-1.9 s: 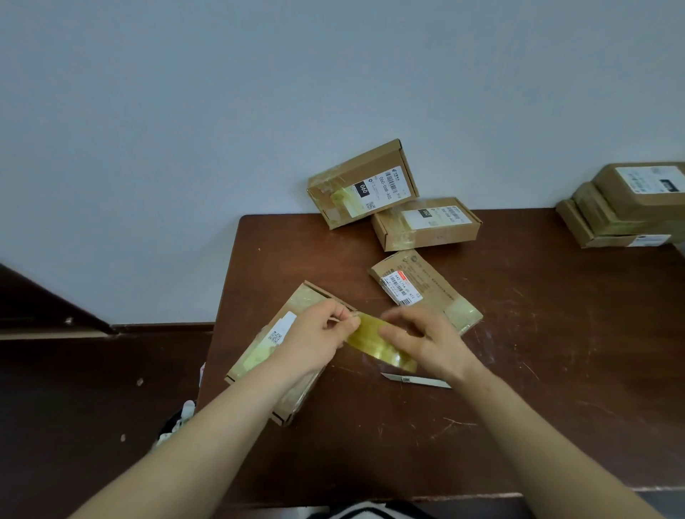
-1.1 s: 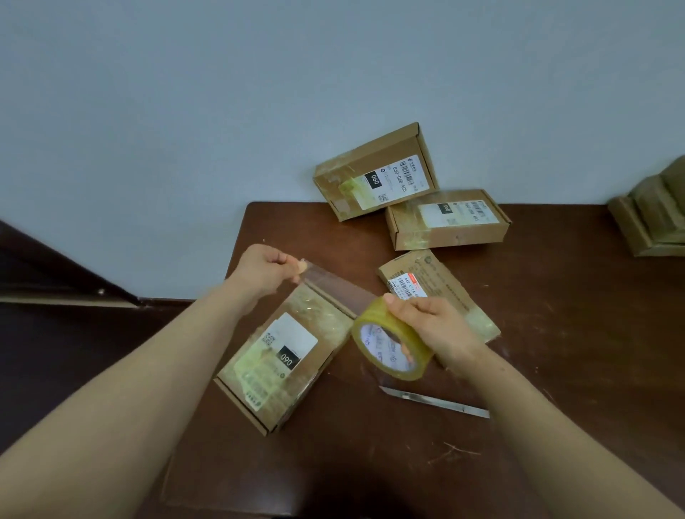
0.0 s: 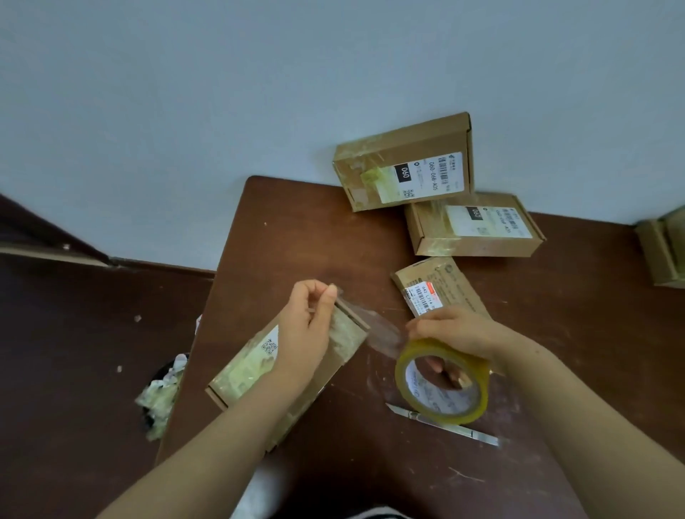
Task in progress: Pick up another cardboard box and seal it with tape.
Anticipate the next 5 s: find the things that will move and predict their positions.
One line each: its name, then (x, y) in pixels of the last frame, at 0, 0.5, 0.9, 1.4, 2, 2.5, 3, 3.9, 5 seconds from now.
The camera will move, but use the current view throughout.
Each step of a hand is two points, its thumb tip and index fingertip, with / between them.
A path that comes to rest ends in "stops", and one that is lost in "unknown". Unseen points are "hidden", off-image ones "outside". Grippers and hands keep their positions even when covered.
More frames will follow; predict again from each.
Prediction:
roll of yellowish clear packing tape: (442, 381) (410, 383) (398, 383) (383, 390) (394, 381) (360, 392) (352, 404) (356, 403) (367, 405)
flat cardboard box with white 060 label: (287, 372) (287, 372) (287, 357) (268, 354) (261, 350) (260, 348) (260, 348) (261, 359) (268, 382)
left hand: (332, 287)/(331, 298) (303, 294)/(308, 301) (296, 295)/(297, 297) (313, 275)/(317, 281) (317, 273)/(312, 281) (326, 281)/(319, 285) (320, 286)/(320, 278) (314, 368)/(349, 317) (335, 368)/(348, 343)
right hand: (404, 331)/(413, 353) (378, 348)/(377, 303) (364, 348)/(357, 306) (345, 353)/(339, 351) (366, 335)/(349, 323) (345, 341)/(334, 325) (333, 352)/(326, 332) (335, 365)/(346, 320) (359, 363)/(351, 363)

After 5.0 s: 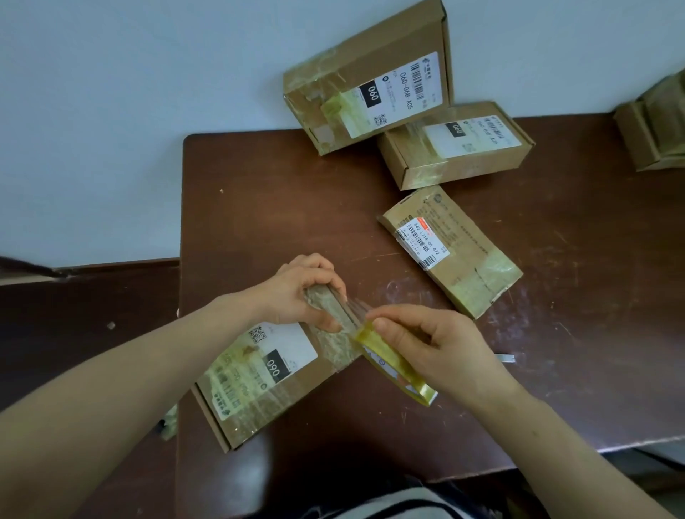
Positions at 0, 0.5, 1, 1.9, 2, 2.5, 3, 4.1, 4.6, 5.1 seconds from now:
roll of yellowish clear packing tape: (394, 366) (403, 386) (403, 390) (409, 391) (409, 391) (409, 389) (420, 393) (416, 391) (413, 378) (412, 381)
left hand: (343, 331)/(351, 302) (342, 328)/(349, 302) (346, 326)/(351, 299) (354, 354)/(367, 328) (354, 353)/(367, 327) (355, 356)/(368, 327) (353, 355)/(368, 325) (345, 341)/(382, 302) (347, 334)/(362, 312) (354, 306)/(357, 294)
right hand: (373, 323)/(365, 326) (383, 356)/(367, 341) (378, 356)/(368, 340) (380, 368)/(372, 347) (378, 366)/(371, 345) (367, 359)/(369, 353) (369, 337)/(383, 340) (352, 344)/(361, 334) (346, 327)/(357, 317) (348, 327)/(356, 323)

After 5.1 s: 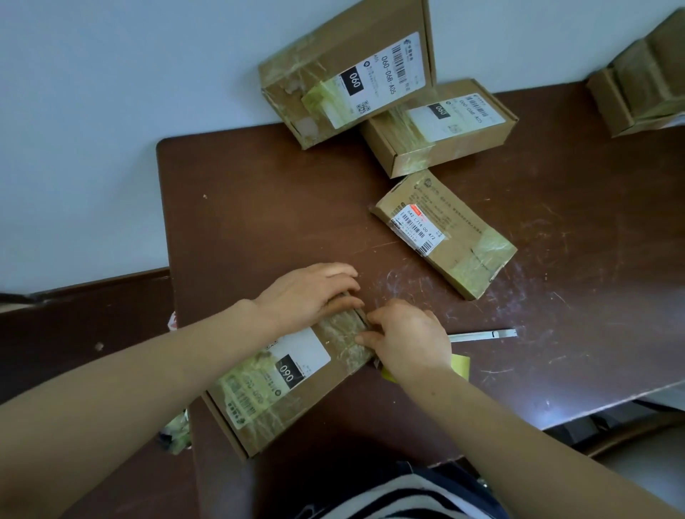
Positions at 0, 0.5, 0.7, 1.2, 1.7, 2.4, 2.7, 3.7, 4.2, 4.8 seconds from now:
roll of yellowish clear packing tape: (425, 368) (426, 362) (424, 362) (420, 368) (422, 359) (429, 374) (452, 398) (413, 389) (367, 326) (396, 379)
flat cardboard box with white 060 label: (285, 370) (289, 368) (287, 368) (282, 367) (286, 373) (302, 401) (302, 410) (267, 373) (258, 339) (253, 330)
left hand: (359, 300)/(359, 287) (353, 289)/(337, 273) (339, 269)/(327, 280) (357, 306)/(359, 309) (390, 333)/(377, 342) (381, 387)/(348, 280) (367, 407)/(339, 302) (339, 307)/(315, 240) (297, 268)/(279, 222) (329, 342)/(280, 243)
right hand: (355, 323)/(361, 317) (357, 322)/(365, 312) (358, 324)/(365, 315) (361, 340)/(372, 321) (376, 346)/(404, 350) (408, 372)/(410, 346) (427, 379)/(414, 344) (379, 331)/(399, 365) (342, 296)/(362, 317) (358, 340)/(341, 322)

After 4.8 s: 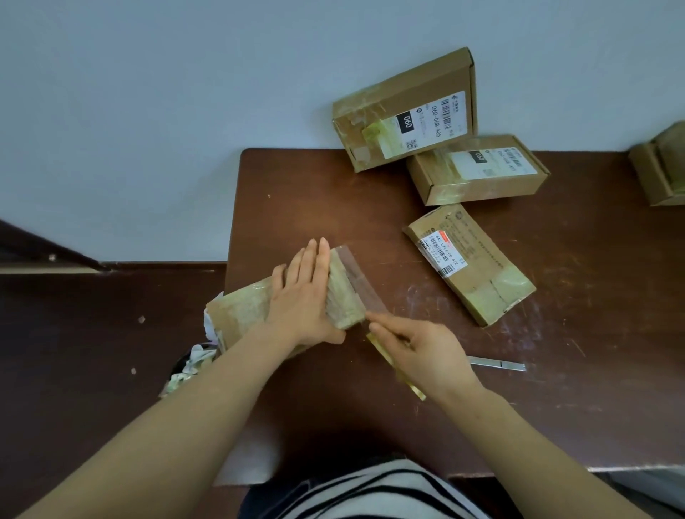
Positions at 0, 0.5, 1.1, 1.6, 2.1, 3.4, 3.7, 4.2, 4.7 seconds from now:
roll of yellowish clear packing tape: (398, 366) (394, 373) (391, 357) (390, 357) (390, 356) (406, 330) (375, 287) (397, 329) (365, 282)
flat cardboard box with white 060 label: (285, 306) (285, 306) (287, 323) (286, 312) (286, 314) (285, 342) (277, 322) (297, 343) (297, 307)
left hand: (346, 334)/(322, 238) (354, 339)/(343, 250) (352, 267)/(344, 244) (381, 297)/(373, 295) (369, 292)/(355, 257) (354, 324)/(352, 278) (354, 312)/(340, 252) (352, 302)/(343, 260) (355, 339)/(323, 246)
right hand: (371, 324)/(360, 309) (359, 327)/(354, 332) (360, 323)/(356, 324) (361, 323)/(363, 338) (362, 321)/(359, 335) (377, 300)/(358, 264) (339, 228)/(338, 207) (381, 305)/(365, 278) (337, 243)/(334, 222)

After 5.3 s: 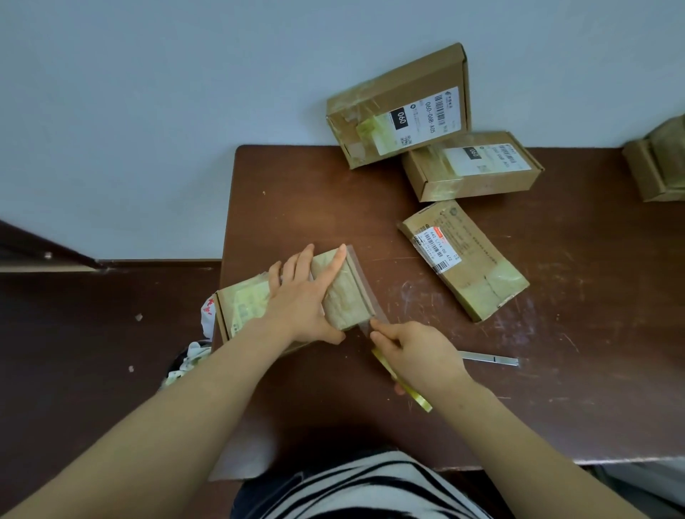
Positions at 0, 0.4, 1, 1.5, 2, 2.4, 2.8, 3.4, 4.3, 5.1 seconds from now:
roll of yellowish clear packing tape: (404, 377) (401, 376) hidden hidden hidden hidden hidden hidden (404, 337) (379, 344)
flat cardboard box with white 060 label: (293, 300) (296, 293) (302, 281) (300, 284) (302, 283) (298, 287) (294, 290) (293, 290) (284, 333) (291, 318)
left hand: (345, 338)/(342, 242) (377, 296)/(360, 252) (380, 281)/(372, 276) (377, 252)/(380, 245) (389, 310)/(396, 303) (368, 273)/(358, 257) (381, 288)/(372, 282) (368, 282)/(362, 243) (329, 333)/(345, 283) (377, 287)/(357, 248)
right hand: (374, 328)/(363, 317) (372, 327)/(363, 326) (368, 323)/(361, 323) (369, 319)/(364, 324) (369, 322)/(367, 338) (367, 321)/(364, 333) (363, 321)/(361, 329) (367, 323)/(360, 332) (375, 295)/(357, 251) (361, 309)/(358, 315)

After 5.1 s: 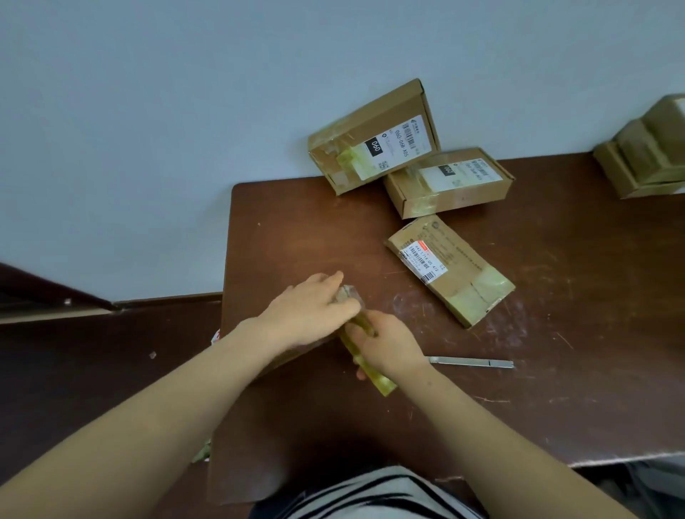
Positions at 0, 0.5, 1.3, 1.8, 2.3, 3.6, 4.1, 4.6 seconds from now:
roll of yellowish clear packing tape: (370, 355) (367, 357) (371, 358) (341, 316) (378, 376) (371, 382) (375, 374) (375, 370)
flat cardboard box with white 060 label: (285, 336) (272, 333) (282, 334) (290, 359) (279, 344) (282, 347) (283, 352) (281, 354)
left hand: (362, 300)/(343, 266) (365, 295)/(356, 291) (363, 307)/(368, 266) (313, 281)/(309, 251) (336, 370)/(302, 284) (352, 322)/(351, 315) (368, 324)/(357, 299) (348, 316)/(324, 274)
right hand: (350, 323)/(348, 329) (347, 324)/(350, 333) (347, 324)/(345, 324) (323, 292)/(337, 270) (347, 337)/(336, 319) (353, 354)/(362, 349) (347, 367)/(369, 349) (346, 364)/(367, 348)

